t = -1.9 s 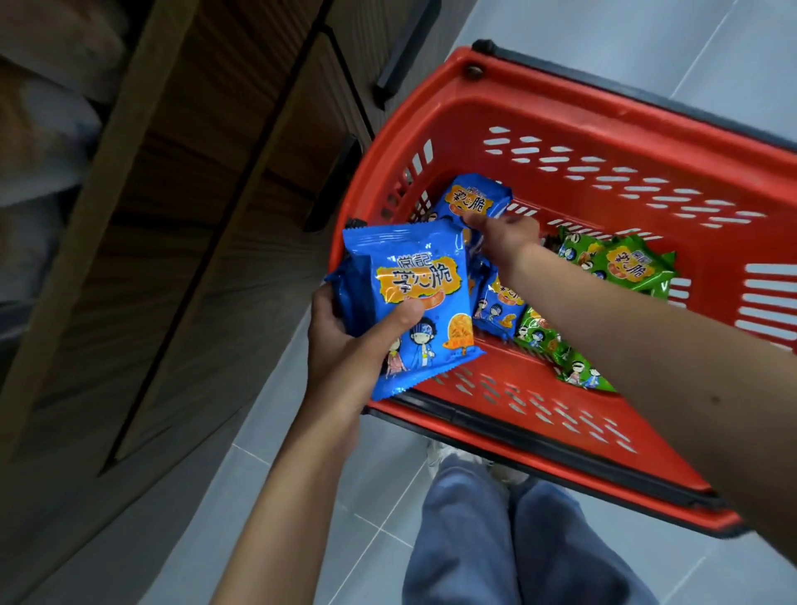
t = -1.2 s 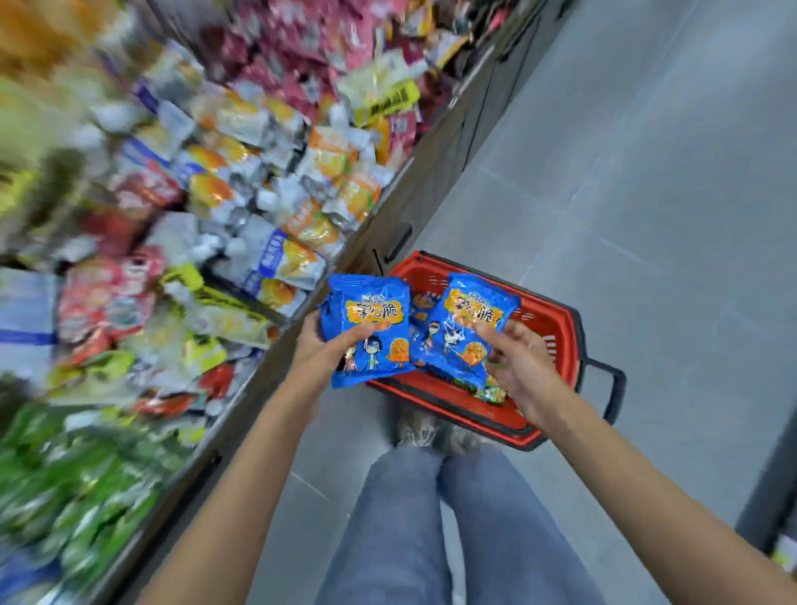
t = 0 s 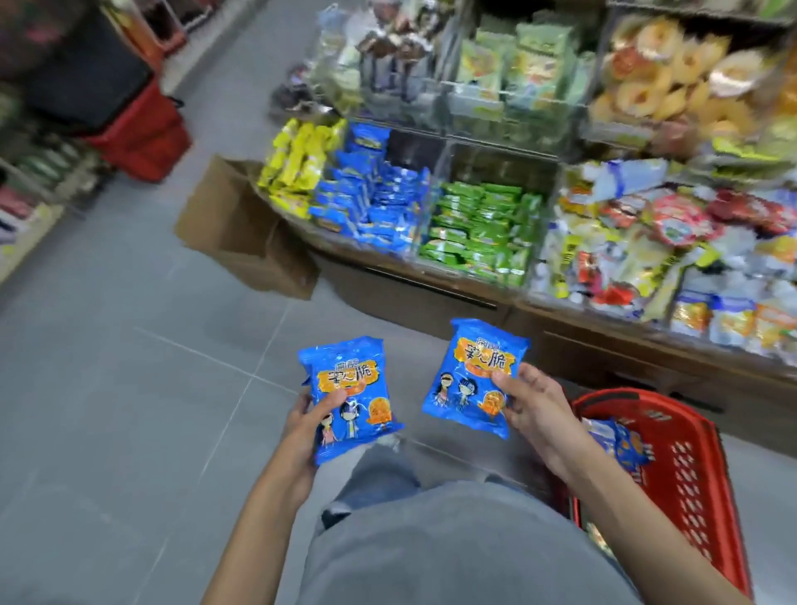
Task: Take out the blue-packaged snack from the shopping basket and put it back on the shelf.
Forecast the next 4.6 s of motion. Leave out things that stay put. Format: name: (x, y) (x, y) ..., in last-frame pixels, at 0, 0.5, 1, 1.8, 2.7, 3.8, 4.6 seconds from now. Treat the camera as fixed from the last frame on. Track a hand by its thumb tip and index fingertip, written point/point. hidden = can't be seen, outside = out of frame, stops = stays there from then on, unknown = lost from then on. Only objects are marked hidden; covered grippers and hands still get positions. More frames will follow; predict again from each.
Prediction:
blue snack packet: (476, 377) (381, 259) (400, 123) (405, 149) (401, 128) stops
blue snack packet: (350, 395) (285, 275) (321, 155) (324, 149) (340, 143) (406, 172) (394, 138)
blue snack packet: hidden hidden hidden hidden hidden (318, 173) (369, 155)
left hand: (348, 396)/(348, 379) (284, 267)/(286, 272) (323, 143)/(319, 158) (318, 137)/(323, 155) (327, 113)/(337, 149) (313, 144)/(315, 160) (328, 143)/(336, 149)
right hand: (491, 378)/(484, 366) (397, 268)/(397, 267) (403, 158)/(410, 140) (414, 159)/(424, 158) (342, 131)/(351, 141) (406, 168)/(418, 175) (371, 149)/(387, 143)

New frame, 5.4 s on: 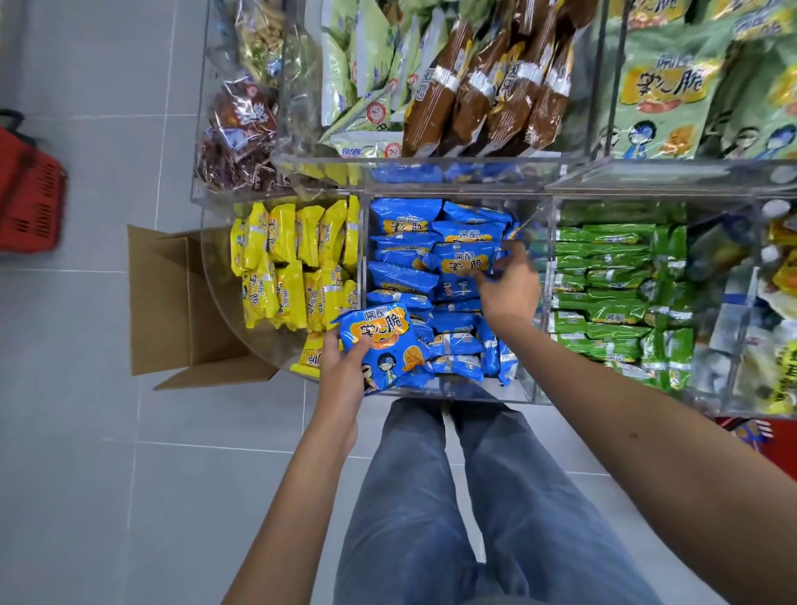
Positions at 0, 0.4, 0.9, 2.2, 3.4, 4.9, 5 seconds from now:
blue snack packet: (384, 344) (425, 330) (477, 274) (462, 278) (466, 306) hidden hidden
left hand: (367, 334)/(360, 320) (412, 315)/(405, 300) (416, 307)/(392, 262) (420, 328)/(399, 281) (361, 416)/(361, 391) outside outside
right hand: (475, 268)/(503, 247) (449, 307)/(452, 299) (480, 291)/(494, 276) (454, 288)/(493, 261) (499, 448)/(506, 428) outside outside

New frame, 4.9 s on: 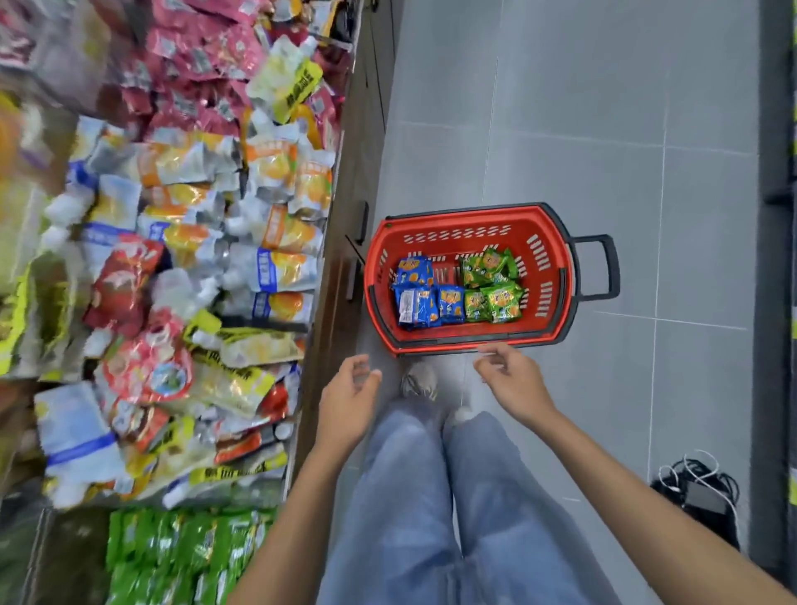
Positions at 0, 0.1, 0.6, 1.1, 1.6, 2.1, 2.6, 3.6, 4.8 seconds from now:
blue snack packet: (416, 306) (416, 306) (409, 305) (424, 283) (413, 295) (378, 305) (376, 310) (383, 310) (356, 290)
blue snack packet: hidden hidden hidden (406, 277) (406, 277) (406, 277) (410, 296) (396, 275) (381, 271)
left hand: (373, 371)/(367, 357) (382, 335)/(376, 322) (392, 314)/(372, 294) (392, 303)/(381, 287) (406, 294)/(403, 290) (377, 303)/(371, 300) (375, 302)/(371, 300) (381, 286)/(384, 290) (381, 285)/(362, 283)
right hand: (475, 361)/(473, 352) (461, 329)/(461, 322) (418, 321)/(408, 292) (417, 294)/(418, 290) (426, 285)/(415, 292) (406, 288)/(408, 295) (408, 301)/(424, 299) (397, 292)/(395, 288) (413, 269)/(420, 263)

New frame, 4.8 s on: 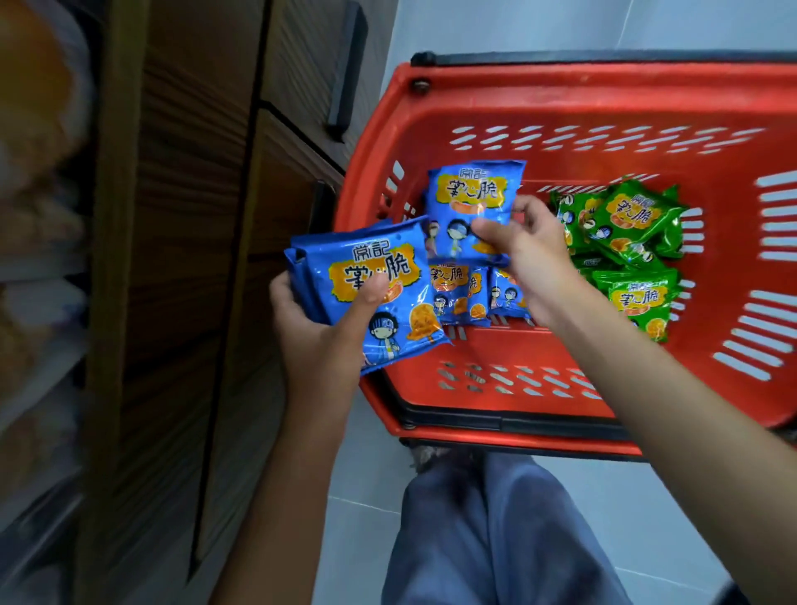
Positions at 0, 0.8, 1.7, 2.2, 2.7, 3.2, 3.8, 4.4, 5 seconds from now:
blue snack packet: (471, 211) (369, 307) (358, 317) hidden hidden hidden hidden hidden hidden
blue snack packet: (456, 292) (456, 292) (489, 298) hidden hidden hidden hidden hidden outside
left hand: (379, 277)/(328, 259) (379, 306)/(334, 272) (363, 323)/(328, 290) unknown
right hand: (468, 223)/(490, 210) (439, 264)/(400, 280) (466, 292)/(501, 284) unknown

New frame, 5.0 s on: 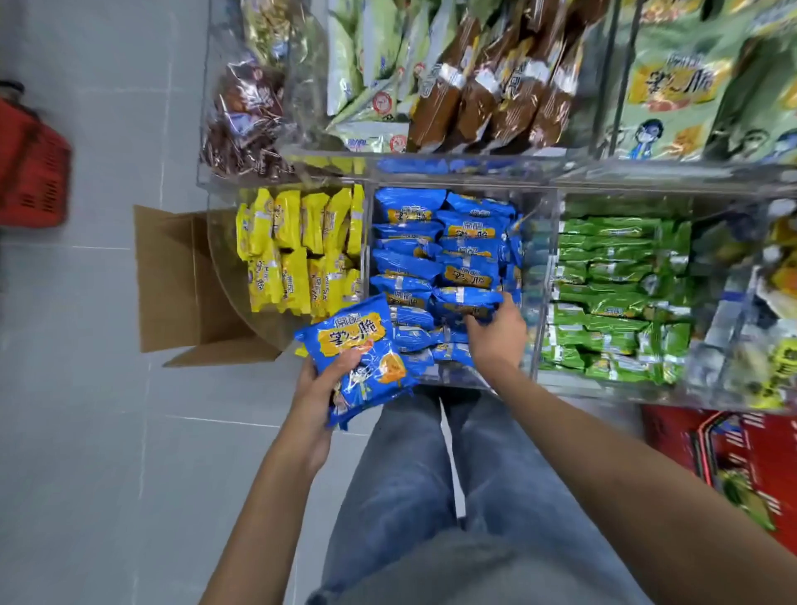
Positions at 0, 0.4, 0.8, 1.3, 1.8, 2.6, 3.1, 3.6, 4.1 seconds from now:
blue snack packet: hidden hidden hidden hidden hidden (390, 352) (372, 362) (423, 362) (467, 365)
blue snack packet: hidden hidden hidden (353, 367) (366, 358) (443, 365) (463, 337) stops
blue snack packet: (356, 355) (375, 350) (421, 357) (492, 318) (465, 313) stops
left hand: (359, 358)/(357, 339) (379, 350)/(375, 331) (388, 324)/(384, 312) (352, 346)/(346, 346) (364, 335)/(355, 335) (399, 340)/(402, 336) (361, 348)/(351, 337) (417, 363)/(407, 342) (449, 370)/(451, 338)
right hand: (468, 314)/(491, 299) (478, 314)/(506, 312) (426, 358)/(433, 349) (490, 343)/(501, 320) (465, 327)/(486, 320) (441, 359)/(466, 330) (469, 344)/(481, 330) (465, 360)/(479, 334) (474, 380)/(491, 365)

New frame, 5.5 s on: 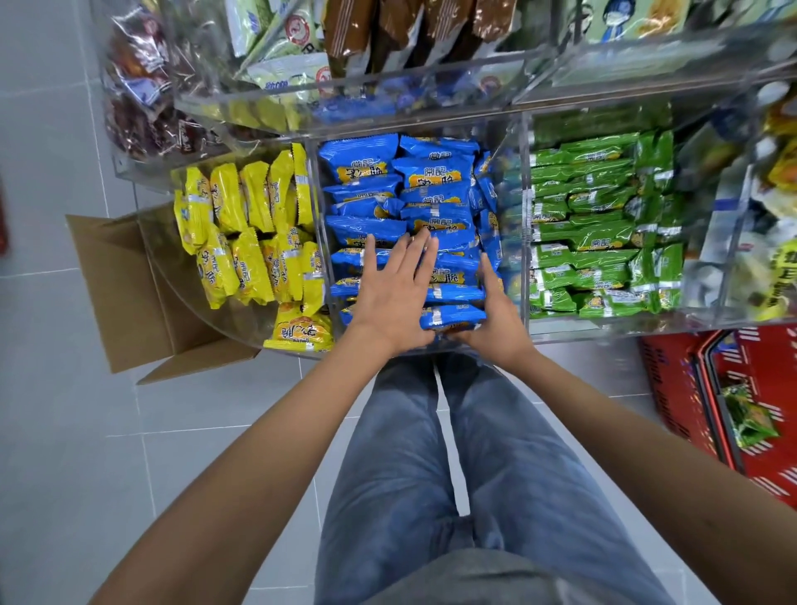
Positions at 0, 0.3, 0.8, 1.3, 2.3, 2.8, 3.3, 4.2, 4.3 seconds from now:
blue snack packet: hidden hidden hidden hidden (698, 358) (698, 358) (680, 352) (738, 374) (736, 371)
left hand: (446, 328)/(432, 231) (439, 327)/(421, 238) (376, 368)/(364, 344) (463, 426)/(462, 396) outside outside (734, 344)/(754, 333) (744, 357)/(739, 366) (739, 359)/(738, 365)
right hand: (443, 334)/(483, 254) (460, 333)/(483, 269) (491, 341)/(499, 304) (565, 514)/(575, 491) outside outside (680, 345)/(683, 362) (740, 380)/(740, 375) (739, 377)/(740, 374)

